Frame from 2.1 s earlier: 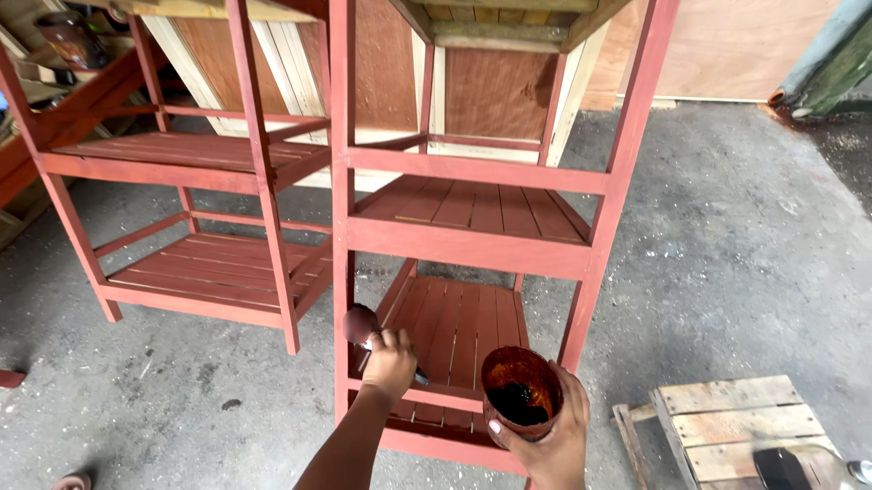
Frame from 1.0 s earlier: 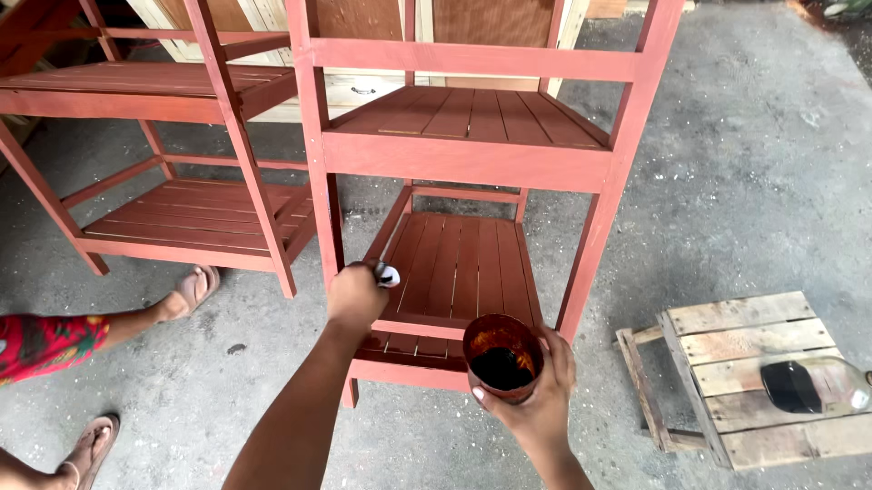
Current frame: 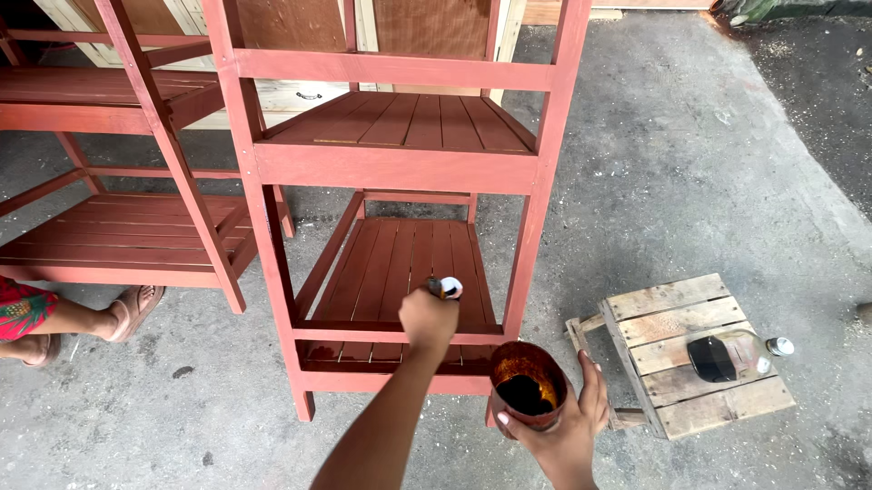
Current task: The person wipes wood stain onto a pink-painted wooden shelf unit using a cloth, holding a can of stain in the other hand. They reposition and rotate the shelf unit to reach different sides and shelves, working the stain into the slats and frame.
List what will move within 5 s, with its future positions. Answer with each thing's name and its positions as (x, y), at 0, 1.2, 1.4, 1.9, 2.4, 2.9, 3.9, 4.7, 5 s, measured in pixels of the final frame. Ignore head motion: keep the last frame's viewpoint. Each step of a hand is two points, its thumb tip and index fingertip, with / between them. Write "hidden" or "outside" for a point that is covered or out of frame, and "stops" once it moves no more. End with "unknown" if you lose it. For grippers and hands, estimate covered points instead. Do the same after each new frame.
cloth-wrapped staining brush: (443, 290) (451, 318) (473, 326) (472, 321) (478, 253) (483, 242) (484, 240) (464, 327) (466, 304)
can of wood stain: (527, 388) (562, 400) (562, 408) (533, 403) (548, 386) (545, 359) (569, 359) (545, 390) (551, 407)
left hand: (455, 290)/(443, 295) (454, 307)/(449, 306) (474, 312)/(468, 314) (473, 306)/(466, 305) (471, 243)/(472, 246) (462, 232)/(470, 233) (464, 229)/(467, 232) (460, 312)/(455, 314) (471, 292)/(463, 293)
right hand: (503, 420)/(542, 376) (532, 424)/(586, 393) (530, 426)/(592, 402) (501, 421)/(557, 397) (516, 408)/(578, 381) (512, 381)/(576, 349) (534, 383)/(596, 352) (513, 412)/(566, 381) (520, 429)/(573, 399)

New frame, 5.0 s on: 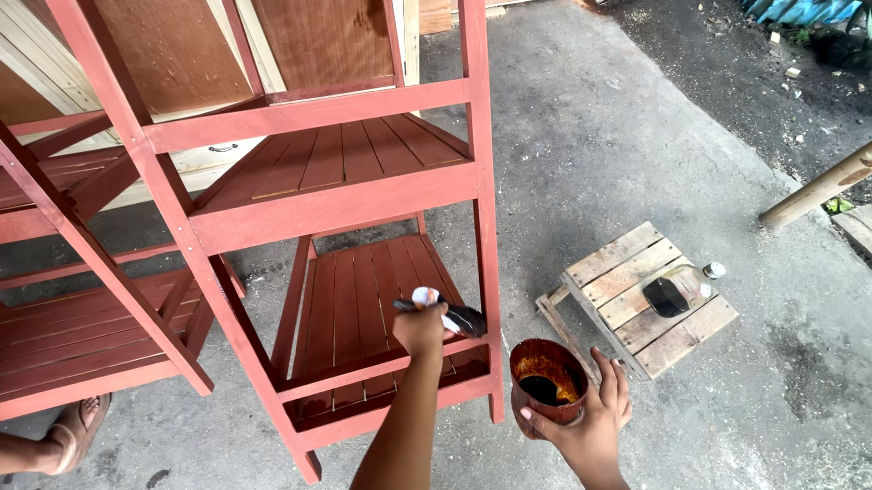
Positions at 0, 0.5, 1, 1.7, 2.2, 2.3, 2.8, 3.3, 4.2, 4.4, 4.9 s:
cloth-wrapped staining brush: (443, 313) (453, 305) (377, 322) (426, 306) (440, 309) (421, 311) (318, 333) (449, 310) (460, 307) (432, 314) (320, 335)
can of wood stain: (548, 385) (549, 392) (492, 390) (503, 392) (519, 400) (512, 400) (474, 406) (493, 401) (515, 395) (509, 395) (450, 409)
left hand: (444, 300)/(436, 304) (454, 299)/(446, 303) (379, 320)/(369, 318) (430, 299)/(419, 300) (442, 307)/(433, 307) (424, 309)/(414, 311) (321, 329)/(308, 334) (457, 312)/(443, 300) (463, 306)/(454, 305) (436, 311)/(429, 311) (328, 344)/(319, 340)
right hand: (526, 416)/(564, 372) (526, 423)/(564, 377) (474, 422)/(505, 376) (486, 429)/(512, 382) (504, 434)/(531, 388) (496, 435)/(523, 389) (462, 440)/(485, 389) (480, 438)/(505, 388) (502, 429)/(527, 380) (496, 429)/(522, 379) (438, 446)/(463, 388)

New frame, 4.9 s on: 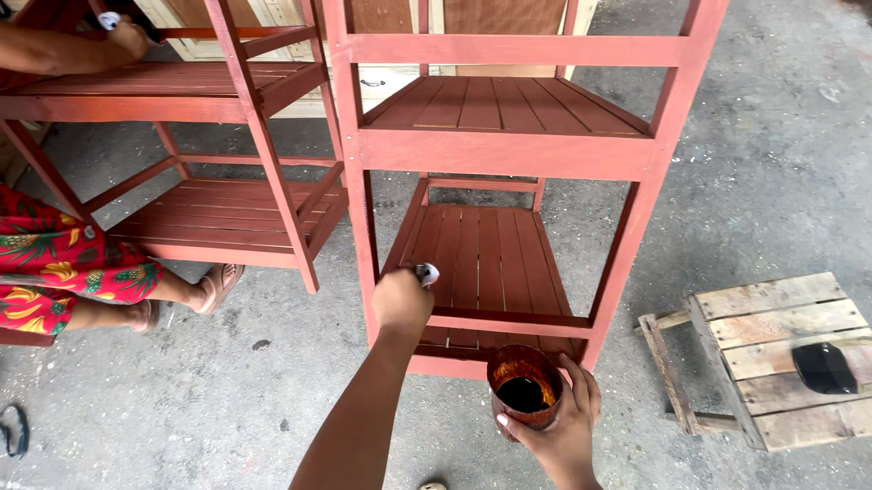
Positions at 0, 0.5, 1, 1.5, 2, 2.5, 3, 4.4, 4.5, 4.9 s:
cloth-wrapped staining brush: (421, 276) (433, 285) (407, 271) (404, 222) (397, 223) (407, 230) (397, 268) (480, 223) (477, 216) (518, 161)
can of wood stain: (525, 389) (528, 393) (529, 375) (547, 340) (538, 325) (539, 332) (547, 343) (636, 290) (635, 279) (627, 225)
left hand: (425, 287)/(418, 280) (437, 288)/(427, 290) (437, 284)/(436, 275) (437, 245)/(437, 233) (418, 262)/(413, 249) (441, 255)/(438, 240) (431, 289)/(426, 278) (471, 224)/(457, 215) (468, 216)/(455, 207) (508, 153)/(506, 154)
right hand: (503, 418)/(544, 374) (507, 422)/(550, 376) (507, 406)/(555, 355) (522, 369)/(569, 318) (514, 356)/(559, 302) (521, 363)/(562, 305) (527, 377)/(570, 323) (606, 326)/(657, 275) (606, 314)/(658, 266) (590, 254)/(668, 209)

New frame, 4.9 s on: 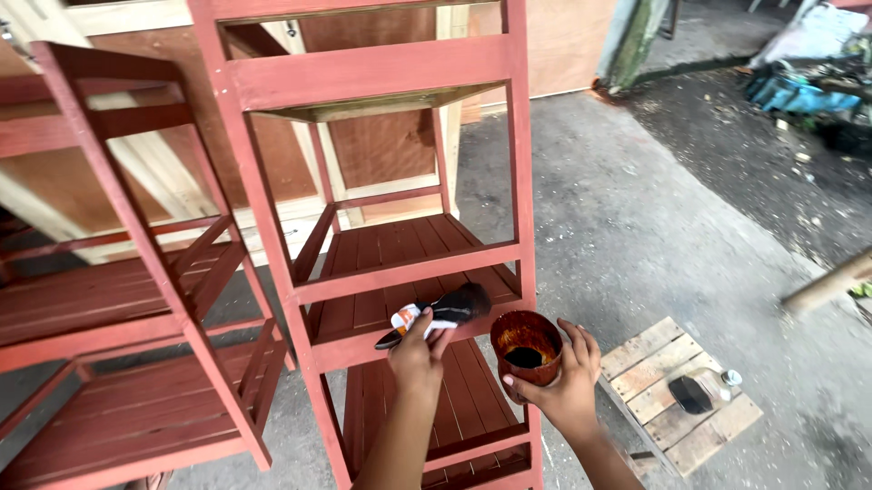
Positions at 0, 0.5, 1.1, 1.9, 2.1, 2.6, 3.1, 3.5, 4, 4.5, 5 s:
cloth-wrapped staining brush: (436, 314) (476, 304) (476, 299) (477, 303) (470, 296) (485, 275) (501, 264) (476, 287) (458, 290) (482, 290) (468, 291)
can of wood stain: (526, 351) (557, 344) (574, 345) (579, 345) (573, 346) (565, 341) (570, 339) (576, 340) (576, 343) (574, 344) (583, 346)
left hand: (427, 312)/(425, 310) (461, 298)/(467, 299) (464, 296)/(462, 297) (465, 295)/(468, 296) (461, 291)/(458, 293) (486, 264)/(478, 260) (503, 262)/(498, 255) (480, 276)/(471, 283) (452, 281)/(448, 281) (485, 283)/(481, 288) (470, 284)/(463, 284)
right hand: (508, 380)/(547, 334) (535, 373)/(582, 329) (557, 373)/(595, 326) (562, 374)/(603, 325) (557, 376)/(597, 326) (549, 372)/(589, 319) (555, 368)/(597, 318) (559, 368)/(598, 319) (560, 372)/(597, 321) (558, 373)/(594, 323) (566, 375)/(604, 322)

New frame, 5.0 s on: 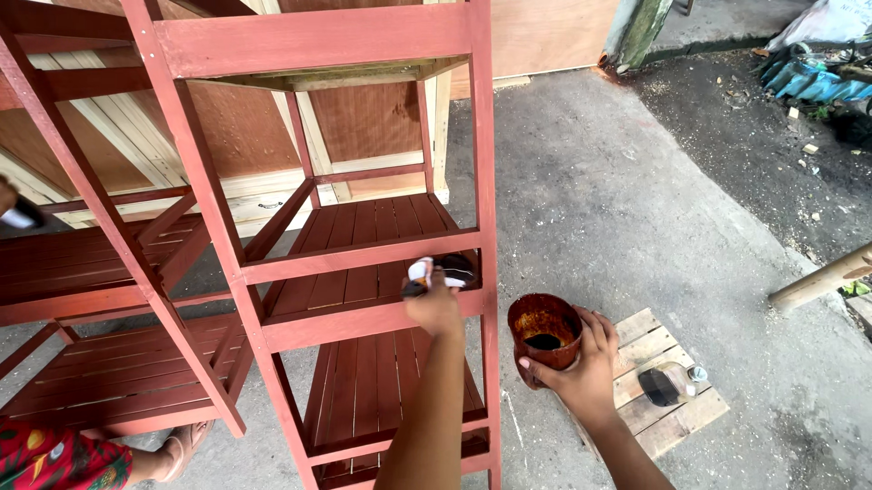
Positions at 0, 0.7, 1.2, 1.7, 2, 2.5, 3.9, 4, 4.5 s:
cloth-wrapped staining brush: (436, 275) (473, 265) (460, 264) (441, 273) (424, 258) (361, 271) (270, 276) (289, 285) (347, 287)
can of wood stain: (545, 336) (524, 335) (550, 338) (540, 329) (517, 331) (500, 347) (479, 341) (470, 343) (463, 348)
left hand: (439, 268)/(432, 267) (476, 264)/(461, 252) (461, 259)/(451, 253) (441, 260)/(434, 267) (427, 256)/(419, 252) (366, 271)/(353, 265) (271, 283)/(259, 274) (283, 292)/(280, 272) (353, 295)/(348, 273)
right hand: (526, 364)/(569, 314) (504, 365)/(543, 314) (532, 366)/(576, 316) (522, 358)/(562, 308) (500, 360)/(536, 309) (485, 376)/(515, 327) (466, 372)/(488, 324) (459, 374)/(480, 325) (450, 378)/(474, 330)

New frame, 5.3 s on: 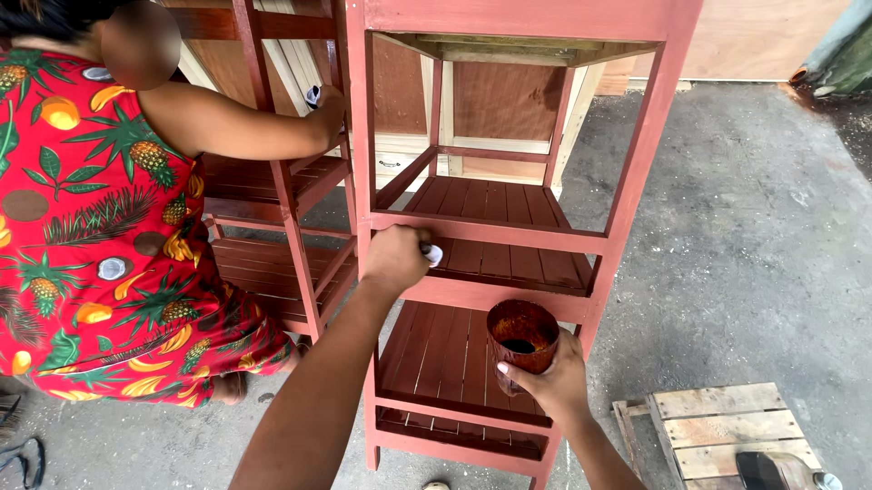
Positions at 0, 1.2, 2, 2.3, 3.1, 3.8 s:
cloth-wrapped staining brush: (426, 253) (405, 263) (404, 249) (401, 264) (418, 240) (445, 259)
can of wood stain: (522, 342) (498, 341) (506, 345) (504, 343) (488, 344) (496, 348)
left hand: (425, 252)/(425, 246) (436, 286)/(438, 275) (440, 261)/(439, 251) (436, 262)/(430, 249) (402, 254)/(410, 236) (461, 270)/(468, 259)
right hand: (503, 367)/(536, 329) (485, 368)/(508, 325) (492, 371)/(517, 326) (490, 372)/(514, 326) (473, 372)/(500, 328) (483, 377)/(509, 333)

